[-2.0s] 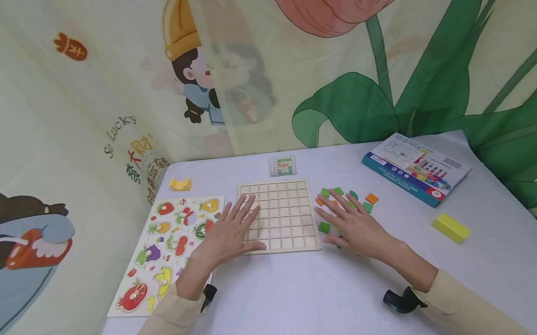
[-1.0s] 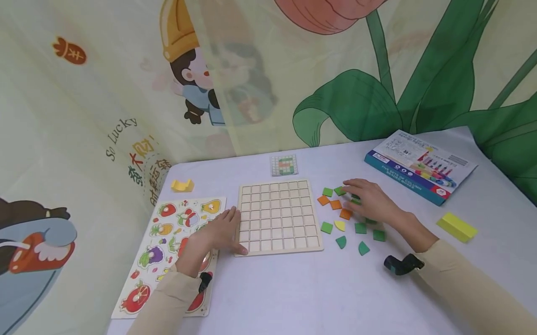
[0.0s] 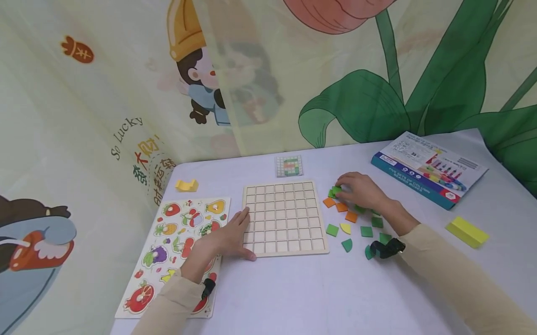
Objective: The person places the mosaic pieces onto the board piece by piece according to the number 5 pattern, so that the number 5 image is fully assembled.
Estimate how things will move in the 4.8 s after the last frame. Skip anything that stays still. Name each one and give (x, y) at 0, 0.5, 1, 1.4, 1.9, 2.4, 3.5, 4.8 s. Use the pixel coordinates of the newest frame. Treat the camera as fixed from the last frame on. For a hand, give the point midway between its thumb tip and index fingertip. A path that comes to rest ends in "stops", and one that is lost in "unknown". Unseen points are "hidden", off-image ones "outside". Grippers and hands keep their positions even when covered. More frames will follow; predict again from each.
light green square tile: (336, 190) (312, 190) (303, 193) stops
light green square tile: (332, 195) (332, 195) (332, 195) (332, 195) (332, 195) (332, 195) (311, 189) (292, 194)
right hand: (335, 192) (311, 192) (302, 193) (302, 194) (304, 193) (354, 184) (313, 190) (306, 189)

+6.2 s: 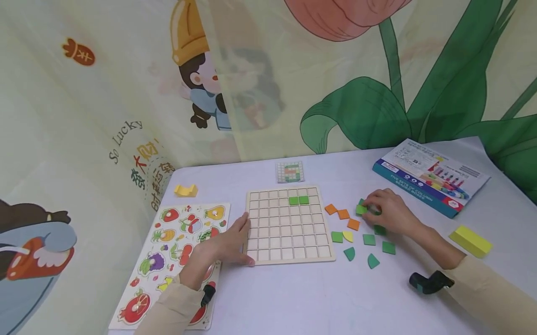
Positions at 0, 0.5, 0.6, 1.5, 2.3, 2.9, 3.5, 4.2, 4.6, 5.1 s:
light green square tile: (361, 209) (299, 198) (291, 199) (283, 202) stops
dark green quarter-circle tile: (362, 202) (362, 202) (362, 202) (362, 202) (363, 204) (352, 207) (350, 206) (316, 189) (302, 191) (293, 197)
right hand: (360, 212) (301, 201) (292, 201) (293, 200) (361, 207) (362, 209) (349, 208) (316, 193) (295, 192) (290, 198)

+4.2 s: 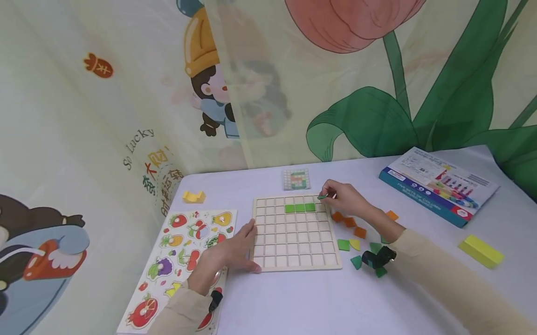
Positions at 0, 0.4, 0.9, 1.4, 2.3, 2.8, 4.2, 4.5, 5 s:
dark green quarter-circle tile: (322, 196) (308, 198) (299, 204) (281, 209) stops
orange square tile: (349, 222) (349, 222) (349, 222) (349, 222) (349, 222) (349, 222) (298, 214) (281, 217) (280, 218)
right hand: (322, 200) (301, 199) (296, 205) (279, 211) (296, 203) (351, 213) (297, 216) (281, 218) (279, 219)

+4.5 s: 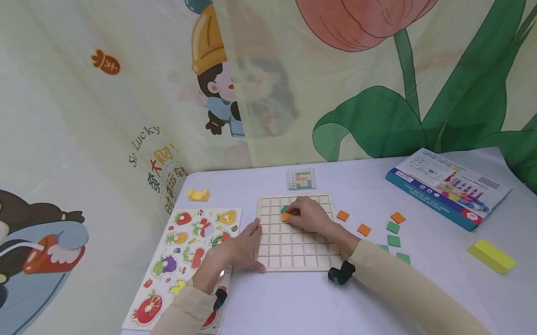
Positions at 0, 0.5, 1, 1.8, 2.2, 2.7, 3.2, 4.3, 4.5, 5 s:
orange square tile: (342, 216) (342, 216) (343, 216) (343, 216) (343, 216) (339, 212) (295, 221) (285, 227) stops
right hand: (286, 218) (284, 219) (314, 214) (344, 218) (345, 218) (340, 214) (296, 223) (289, 228) (304, 225) (358, 224)

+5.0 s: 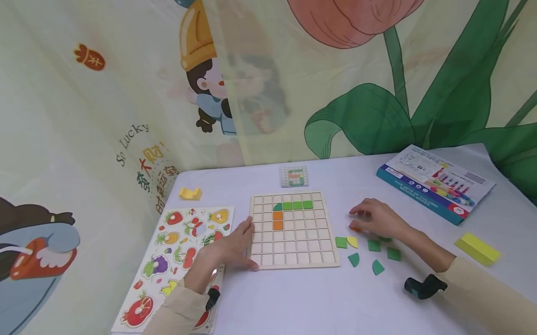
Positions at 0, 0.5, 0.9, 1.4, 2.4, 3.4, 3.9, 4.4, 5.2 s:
orange square tile: (356, 227) (354, 224) (340, 219) (299, 222) (288, 225) stops
orange square tile: (388, 213) (388, 213) (388, 213) (388, 213) (388, 213) (387, 213) (387, 213) (385, 210) (341, 208)
right hand: (349, 220) (356, 228) (341, 222) (299, 225) (289, 226) (363, 213) (389, 215) (387, 212) (341, 211)

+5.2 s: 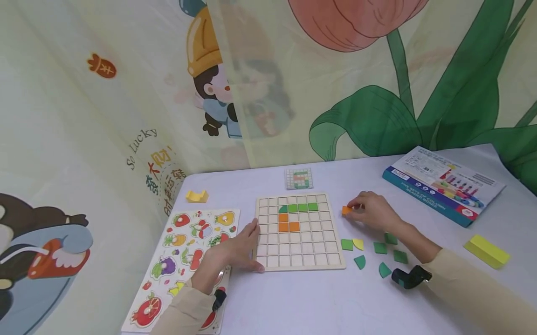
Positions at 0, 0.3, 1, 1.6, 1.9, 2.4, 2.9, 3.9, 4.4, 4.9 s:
orange square tile: (347, 210) (319, 216) (304, 225) stops
yellow quarter-circle tile: (358, 244) (358, 244) (358, 244) (358, 244) (358, 244) (359, 245) (357, 236) (341, 220) (339, 223) (328, 225)
right hand: (347, 213) (319, 219) (304, 227) (316, 225) (341, 230) (357, 248) (357, 241) (336, 222) (336, 223) (327, 226)

